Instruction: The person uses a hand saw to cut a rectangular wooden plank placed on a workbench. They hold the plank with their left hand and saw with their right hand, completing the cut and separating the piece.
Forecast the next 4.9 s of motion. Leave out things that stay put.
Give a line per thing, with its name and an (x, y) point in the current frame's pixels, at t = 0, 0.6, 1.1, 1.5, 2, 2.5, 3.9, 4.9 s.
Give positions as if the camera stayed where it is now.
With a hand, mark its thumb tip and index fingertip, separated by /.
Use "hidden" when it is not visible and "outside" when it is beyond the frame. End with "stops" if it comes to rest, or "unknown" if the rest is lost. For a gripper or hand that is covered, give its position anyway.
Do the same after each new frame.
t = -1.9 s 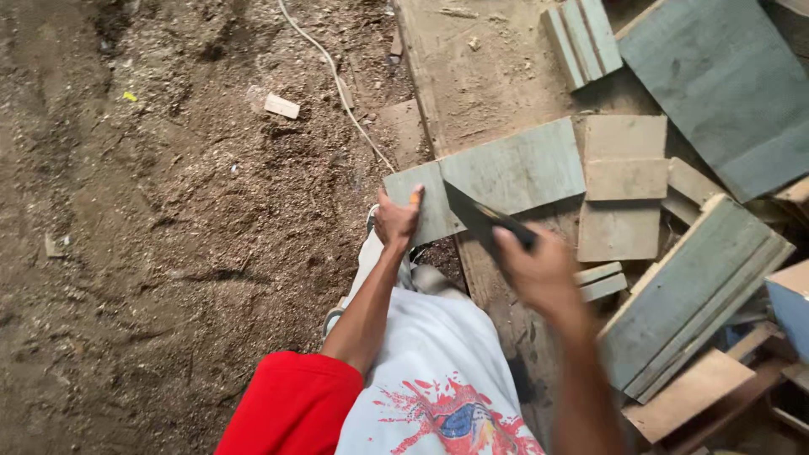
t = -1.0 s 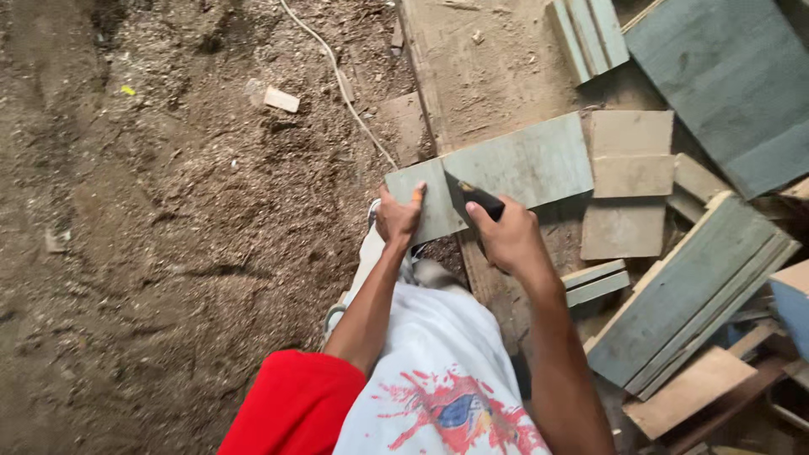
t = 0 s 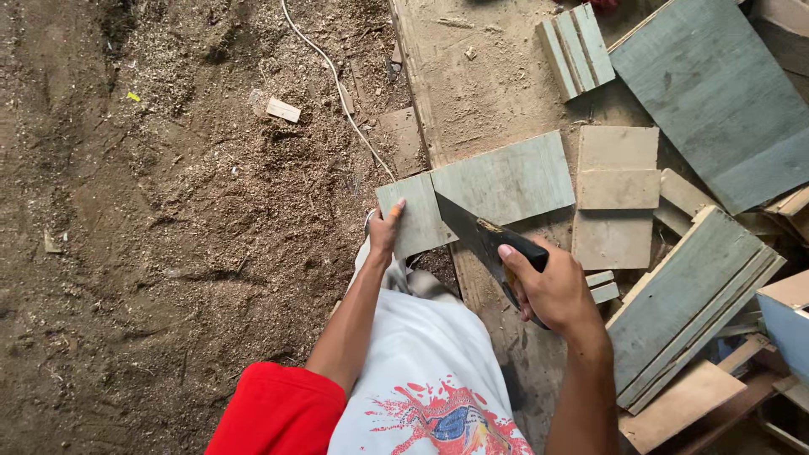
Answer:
hand saw with black handle: (488, 240) (486, 240) (479, 238) (541, 280) (466, 224) (461, 228) (470, 223) (468, 234)
long grey-green wooden plank: (478, 191) (476, 190) (483, 190) (480, 189) (474, 193) (478, 190) (479, 185) (494, 201)
left hand: (402, 200)/(400, 201) (394, 198)/(416, 203) (420, 206)/(392, 200) (422, 203)/(392, 198) (421, 199)/(389, 197) (420, 198)/(393, 197) (418, 195)/(391, 196) (425, 209)/(390, 205)
right hand: (504, 248)/(511, 268) (504, 247)/(509, 267) (487, 255)/(507, 254) (594, 314)/(602, 299) (485, 225)/(499, 215) (469, 242)/(484, 232) (473, 234)/(489, 223) (468, 253)/(487, 235)

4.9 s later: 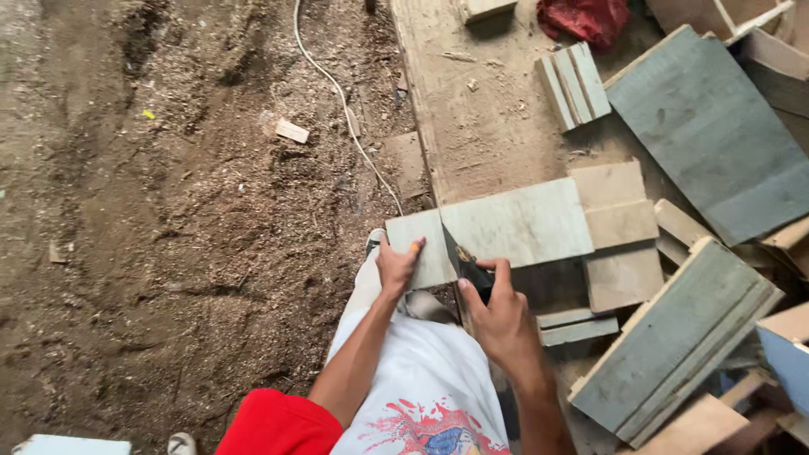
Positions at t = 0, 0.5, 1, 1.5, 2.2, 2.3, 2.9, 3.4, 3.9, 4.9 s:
hand saw with black handle: (465, 263) (466, 266) (473, 262) (509, 292) (510, 305) (495, 284) (500, 279) (464, 239) (453, 246) (449, 235)
long grey-green wooden plank: (490, 231) (469, 228) (474, 224) (475, 215) (476, 224) stops
right hand: (465, 281)/(484, 264) (481, 284)/(496, 271) (487, 275)/(502, 263) (536, 313)/(544, 297) (536, 326)/(550, 315) (511, 297)/(527, 288) (523, 282)/(542, 276) (479, 222)/(501, 203) (466, 261)/(477, 243) (457, 227)/(468, 213)

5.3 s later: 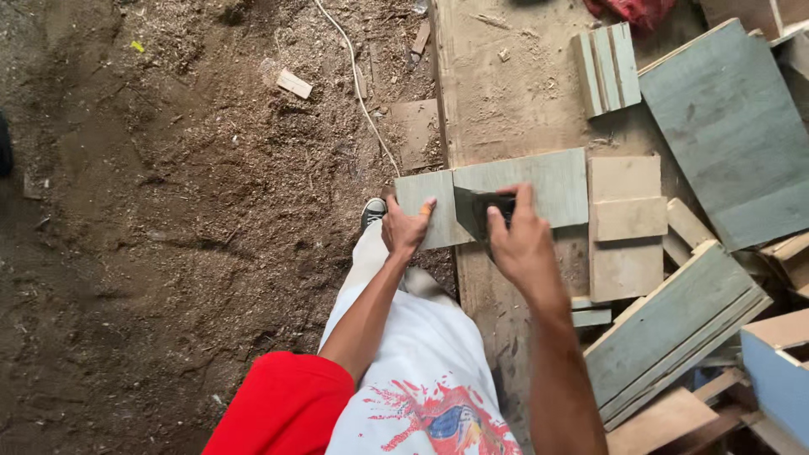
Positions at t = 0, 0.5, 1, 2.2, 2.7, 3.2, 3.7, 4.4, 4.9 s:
hand saw with black handle: (480, 210) (484, 215) (519, 234) (507, 232) (515, 248) (510, 232) (483, 203) (503, 220) (477, 204)
left hand: (434, 202)/(403, 200) (433, 201)/(399, 201) (432, 200)/(398, 196) (435, 198)/(403, 197) (432, 199)/(399, 197) (434, 199)/(399, 194) (436, 194)/(399, 191) stops
right hand: (496, 206)/(509, 193) (496, 209)/(511, 191) (552, 228)/(567, 210) (525, 230)/(540, 217) (552, 257)/(564, 244) (531, 224)/(549, 212) (491, 199)/(506, 185) (526, 203)/(541, 191) (489, 193)/(503, 181)

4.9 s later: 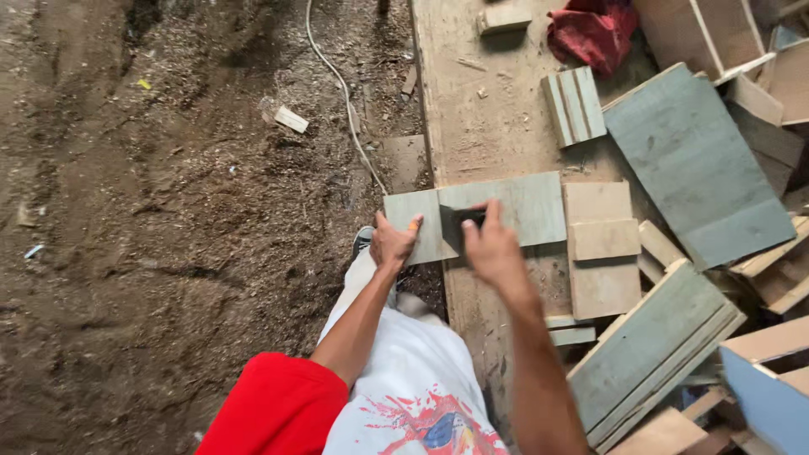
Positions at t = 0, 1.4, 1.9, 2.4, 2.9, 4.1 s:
hand saw with black handle: (461, 224) (497, 232) (478, 222) (465, 216) (491, 231) (501, 235)
long grey-green wooden plank: (475, 219) (483, 209) (490, 206) (481, 202) stops
right hand: (472, 212)/(484, 203) (521, 224)/(533, 219) (489, 217)/(501, 204) (474, 207)/(487, 199) (506, 216)/(518, 209) (533, 221)/(540, 217)

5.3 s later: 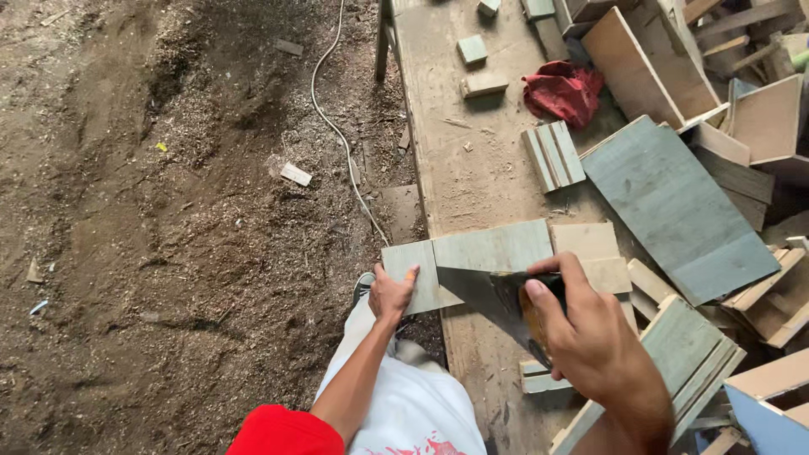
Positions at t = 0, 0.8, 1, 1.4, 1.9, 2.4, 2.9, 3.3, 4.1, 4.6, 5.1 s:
hand saw with black handle: (499, 298) (462, 281) (497, 293) (454, 274) (445, 272) (487, 298) (469, 295) (452, 279) (488, 298) (453, 289) (451, 278)
right hand: (528, 284)/(536, 281) (484, 268)/(491, 264) (532, 283)/(534, 282) (466, 267)/(473, 267) (457, 262)/(467, 254) (518, 293)/(516, 284) (491, 285)/(496, 278) (462, 265)/(470, 263) (513, 284)/(515, 281) (474, 268)/(483, 266) (464, 266)/(478, 255)

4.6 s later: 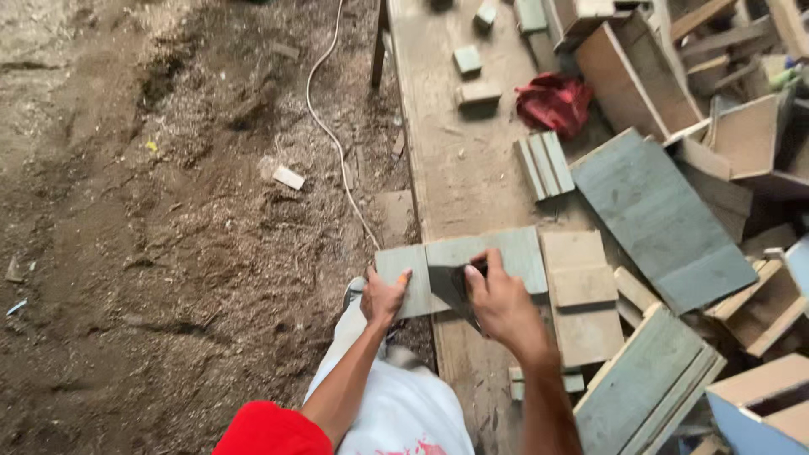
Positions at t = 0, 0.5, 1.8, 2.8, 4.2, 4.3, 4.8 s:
hand saw with black handle: (455, 286) (453, 275) (477, 287) (446, 277) (442, 291) (470, 283) (442, 280)
right hand: (477, 266)/(486, 263) (467, 263)/(481, 252) (500, 276)/(503, 275) (459, 258)/(470, 256) (451, 263)/(461, 260) (477, 264)/(486, 259) (447, 263)/(454, 262)

